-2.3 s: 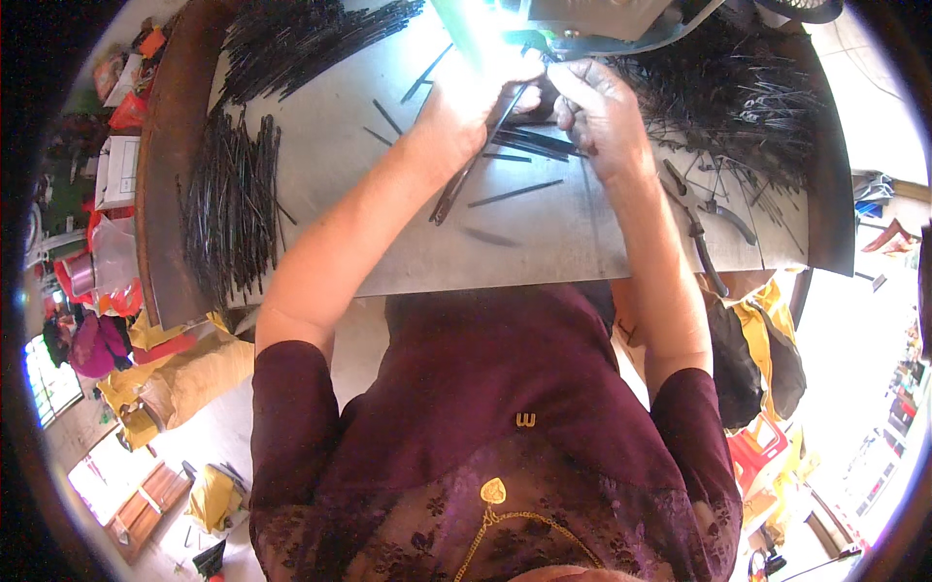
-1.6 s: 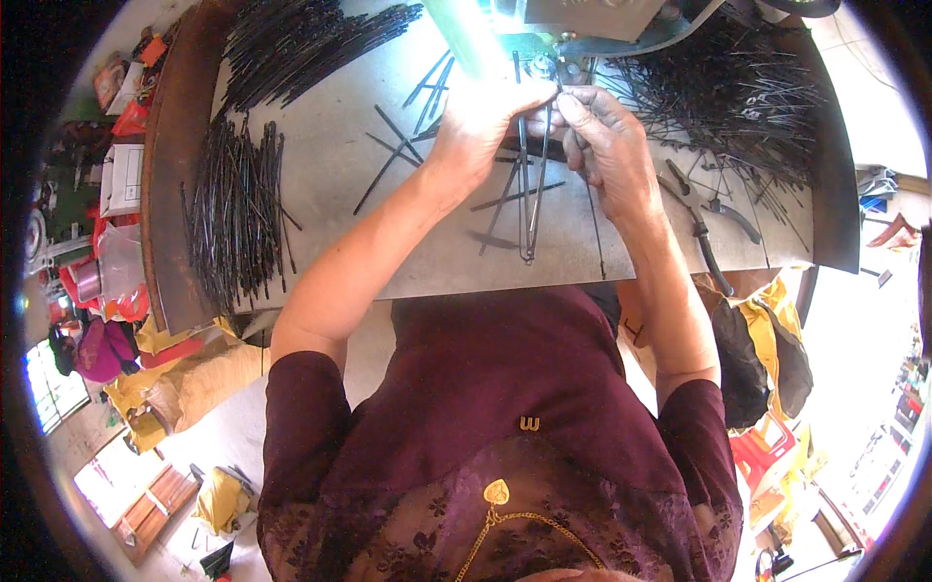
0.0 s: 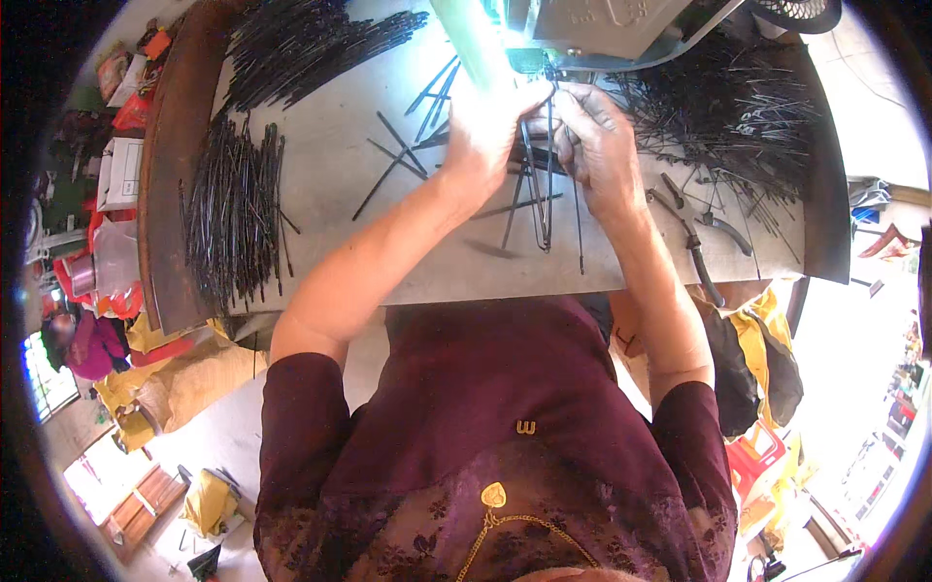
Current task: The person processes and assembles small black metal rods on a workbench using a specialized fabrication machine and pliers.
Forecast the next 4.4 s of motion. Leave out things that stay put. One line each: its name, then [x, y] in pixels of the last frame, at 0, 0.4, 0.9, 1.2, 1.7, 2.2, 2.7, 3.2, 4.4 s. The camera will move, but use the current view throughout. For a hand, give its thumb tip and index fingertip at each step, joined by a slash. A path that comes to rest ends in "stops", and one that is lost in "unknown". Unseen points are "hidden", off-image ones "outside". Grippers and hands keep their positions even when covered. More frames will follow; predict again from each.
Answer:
long black-handled pliers: [695, 224] [695, 224] [695, 224] [695, 224] [695, 224] [695, 224] [695, 224] [674, 230] [556, 187]
short black metal rod: [517, 205] [517, 205] [517, 205] [517, 205] [517, 205] [517, 205] [517, 205] [537, 210] hidden
left hand: [542, 87]/[533, 92] [541, 89]/[530, 83] [542, 90]/[532, 88] [548, 90]/[531, 79] [545, 89]/[538, 83] [545, 90]/[535, 76] [464, 80]/[455, 72] [498, 205]/[495, 184] [501, 118]/[493, 107]
right hand: [564, 98]/[550, 95] [562, 98]/[548, 96] [563, 98]/[551, 101] [567, 96]/[555, 104] [565, 99]/[554, 104] [564, 101]/[554, 114] [565, 141]/[567, 118] [652, 251]/[697, 214] [578, 221]/[557, 208]

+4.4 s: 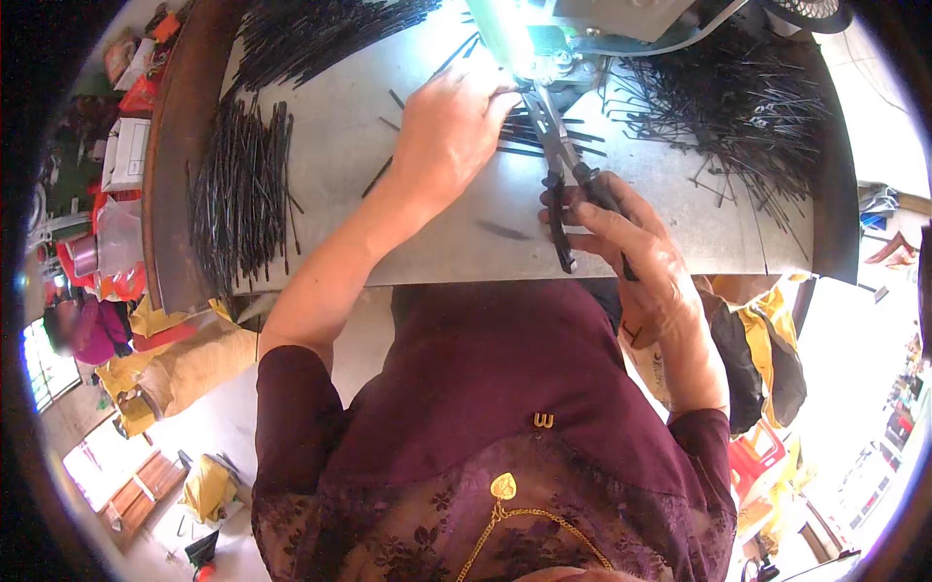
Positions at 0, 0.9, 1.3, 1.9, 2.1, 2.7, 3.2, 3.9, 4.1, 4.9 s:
long black-handled pliers: [569, 167] [568, 167] [566, 166] [562, 167] [563, 167] [588, 166] [614, 186] [724, 245] [742, 239] [746, 233]
left hand: [515, 98]/[506, 86] [511, 96]/[500, 86] [510, 96]/[499, 85] [512, 94]/[500, 87] [511, 97]/[497, 88] [509, 95]/[501, 91] [549, 124]/[542, 115] [476, 30]/[468, 15] [478, 18]/[467, 4] [489, 96]/[483, 102]
right hand: [592, 201]/[570, 189] [587, 199]/[565, 189] [586, 196]/[562, 183] [587, 195]/[561, 184] [588, 196]/[561, 184] [584, 206]/[593, 177] [619, 235]/[624, 204] [727, 276]/[740, 232] [740, 251]/[762, 223] [564, 147]/[562, 97]

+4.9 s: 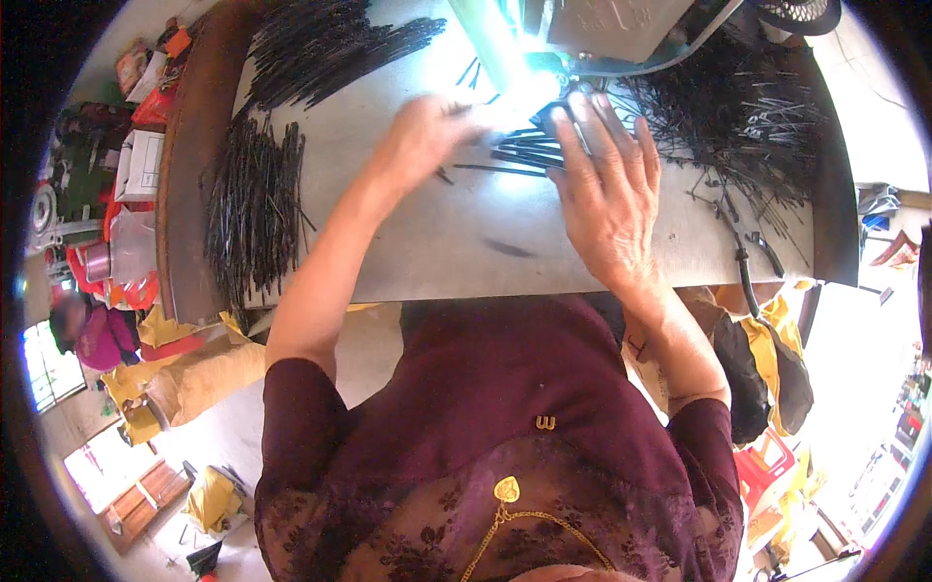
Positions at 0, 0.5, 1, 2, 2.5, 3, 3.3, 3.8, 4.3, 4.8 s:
thin black hooked wire: hidden hidden hidden hidden hidden hidden [646, 148] [640, 193] [576, 109] [576, 104]
left hand: [494, 118]/[488, 124] [521, 133]/[542, 135] [535, 136]/[554, 146] [518, 130]/[530, 140] [439, 32]/[448, 29] [474, 62]/[471, 55] [530, 92]/[531, 81] [536, 95]/[541, 78] [535, 84]/[543, 71] [535, 83]/[543, 71]
right hand: [565, 166]/[561, 118] [571, 183]/[558, 188] [569, 188]/[565, 199] [555, 172]/[567, 172] [607, 114]/[621, 112] [620, 146]/[625, 144] [621, 149]/[624, 137] [662, 197]/[667, 190] [579, 123]/[583, 103] [579, 122]/[582, 98]

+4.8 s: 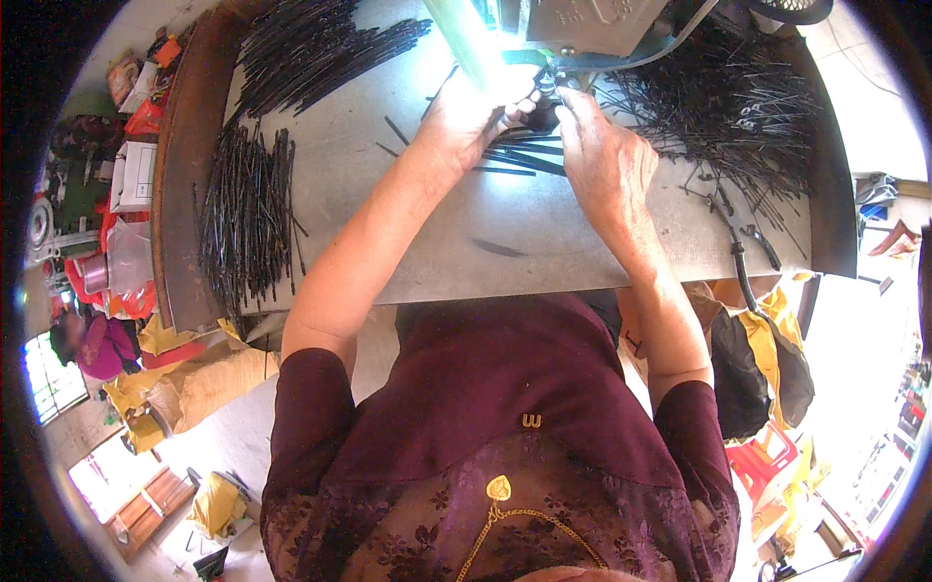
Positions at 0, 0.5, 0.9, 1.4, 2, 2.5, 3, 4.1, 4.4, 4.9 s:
thin black hooked wire: [562, 102] [563, 104] [561, 101] [578, 121] [600, 148] [532, 240] [598, 176] [572, 117] stops
left hand: [520, 82]/[528, 69] [524, 86]/[531, 75] [526, 87]/[533, 76] [526, 93]/[529, 82] [496, 124]/[497, 113] [342, 58]/[334, 50] [371, 30]/[369, 19] [531, 87]/[533, 77] stops
right hand: [566, 119]/[569, 95] [567, 122]/[570, 101] [564, 120]/[568, 97] [570, 116]/[569, 95] [619, 149]/[612, 139] [545, 247]/[546, 234] [597, 182]/[591, 177] [565, 109]/[551, 108] stops

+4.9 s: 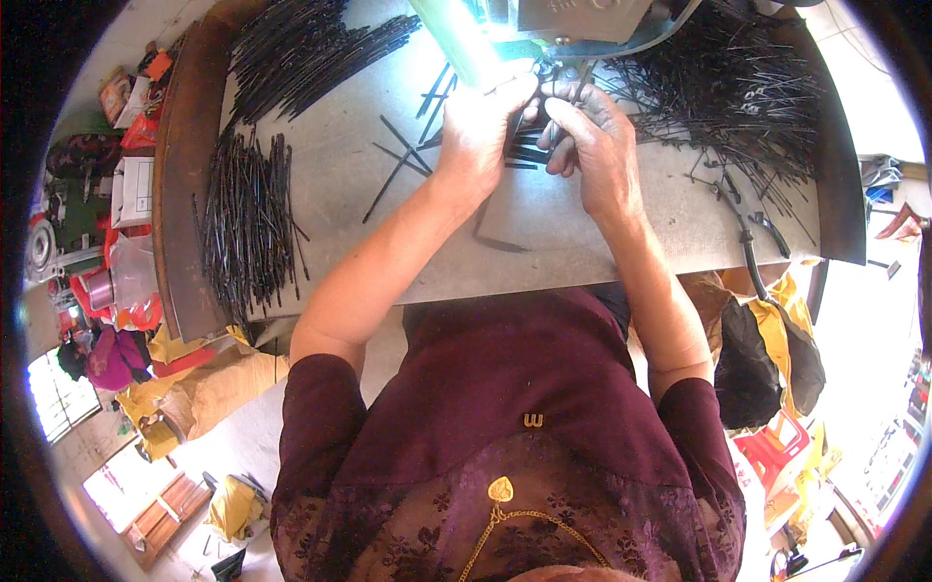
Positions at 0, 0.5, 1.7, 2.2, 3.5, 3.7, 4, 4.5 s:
black folding rib assembly: [507, 148] [508, 159] [529, 162] hidden [508, 151] [500, 153] stops
left hand: [531, 85]/[531, 70] [531, 84]/[535, 79] [547, 79]/[552, 69] [547, 85]/[555, 90] [530, 87]/[531, 70] stops

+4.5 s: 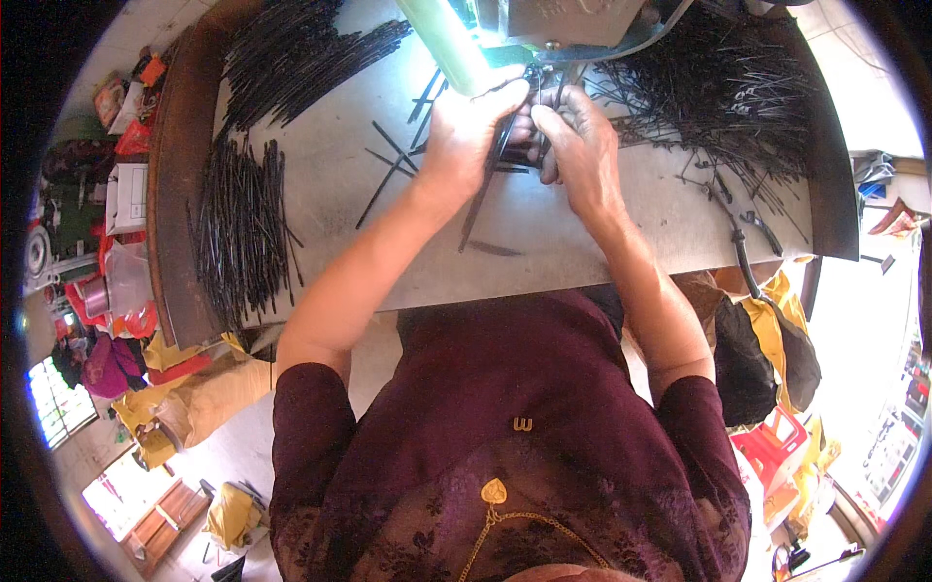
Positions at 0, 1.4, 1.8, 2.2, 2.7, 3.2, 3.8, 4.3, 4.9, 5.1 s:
thin black hooked wire: [555, 106] [557, 106] [557, 106] [558, 102] [559, 102] [563, 114] [526, 127] [534, 121] [551, 118] [553, 124]
black folding rib assembly: [492, 160] [505, 158] [492, 161] [495, 155] [501, 155] [476, 161] [521, 170] [519, 164] [509, 152] [512, 155]
left hand: [517, 90]/[521, 76] [524, 94]/[530, 81] [516, 91]/[525, 76] [519, 92]/[525, 77] [522, 92]/[533, 88] [516, 87]/[520, 76] [527, 155]/[534, 137] [525, 164]/[523, 132] [513, 151]/[517, 128] [515, 153]/[519, 132]
right hand: [541, 108]/[534, 106] [544, 106]/[537, 102] [544, 108]/[539, 105] [543, 108]/[537, 102] [544, 104]/[535, 99] [551, 105]/[543, 108] [529, 106]/[525, 90] [540, 110]/[543, 91] [562, 112]/[559, 109] [568, 113]/[566, 111]

